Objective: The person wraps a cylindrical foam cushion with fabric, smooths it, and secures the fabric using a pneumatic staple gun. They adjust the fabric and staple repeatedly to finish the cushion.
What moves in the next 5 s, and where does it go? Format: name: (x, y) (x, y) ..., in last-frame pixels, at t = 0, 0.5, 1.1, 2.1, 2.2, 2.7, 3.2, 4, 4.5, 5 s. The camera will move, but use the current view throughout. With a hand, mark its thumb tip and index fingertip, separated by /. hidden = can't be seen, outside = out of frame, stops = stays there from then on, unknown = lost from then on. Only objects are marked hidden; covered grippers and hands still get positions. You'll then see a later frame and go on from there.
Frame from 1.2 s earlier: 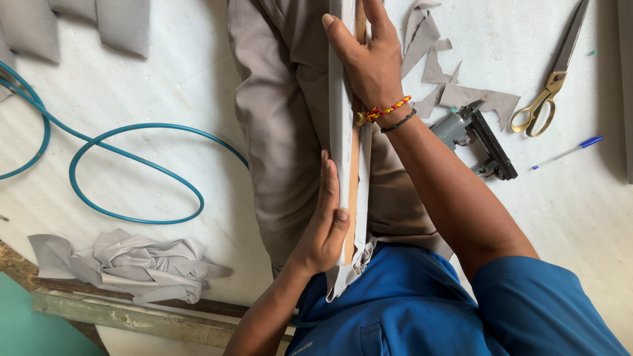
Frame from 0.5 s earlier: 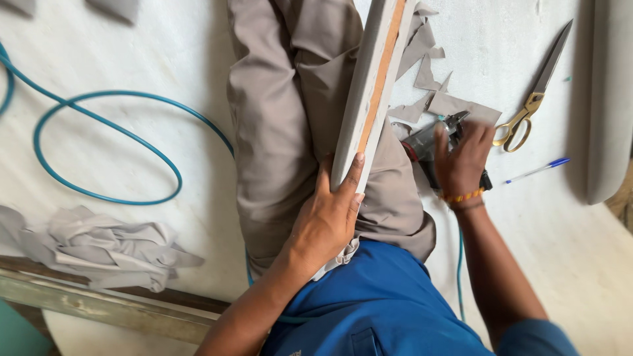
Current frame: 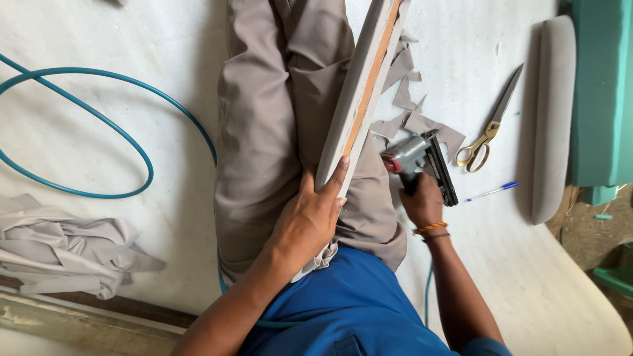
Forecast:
long gray fabric-covered cushion with wooden backing: (362, 104) (366, 104) (358, 111) (347, 122) (348, 119) (349, 118) (352, 105) (362, 103) (364, 105) (360, 90)
gray and red pneumatic staple gun: (419, 163) (404, 192) (454, 161) (428, 159) (428, 159) (428, 159) (428, 159) (439, 186) (403, 193) (443, 140)
left hand: (345, 200)/(346, 155) (347, 201)/(350, 162) (346, 203)/(344, 156) (340, 224)/(322, 153) (337, 222)/(323, 153) (338, 215)/(331, 155) (334, 210)/(342, 158) (339, 217)/(349, 164) (340, 216)/(351, 175) (331, 188)/(349, 139)
right hand: (407, 192)/(420, 181) (417, 229)/(418, 212) (443, 198)/(454, 177) (354, 69)/(380, 37) (354, 66)/(380, 34) (352, 68)/(379, 33) (387, 102)/(404, 78) (444, 216)/(443, 197) (412, 224)/(414, 206) (440, 168)/(447, 144)

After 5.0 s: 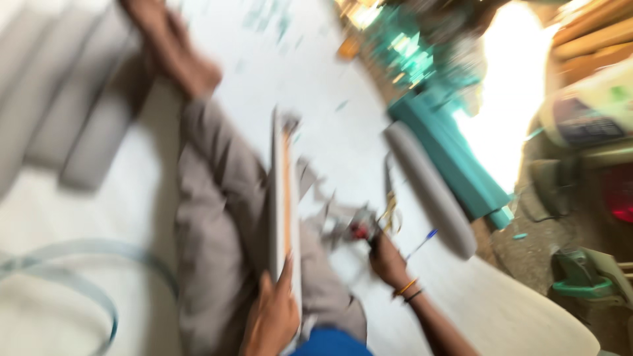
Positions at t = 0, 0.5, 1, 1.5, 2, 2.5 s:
long gray fabric-covered cushion with wooden backing: (284, 218) (283, 174) (302, 173) (280, 197) (270, 196) (265, 200)
gray and red pneumatic staple gun: (366, 227) (380, 245) stops
left hand: (292, 295)/(289, 251) (275, 239)/(282, 205) (271, 259)/(267, 221) (303, 290)/(249, 248) (278, 275)/(248, 242) (280, 280)/(246, 242)
right hand: (376, 248)/(371, 229) (333, 199)/(340, 188) (311, 140)/(318, 132) (284, 149)/(292, 142) (295, 187)/(297, 180) (272, 286)/(271, 269)

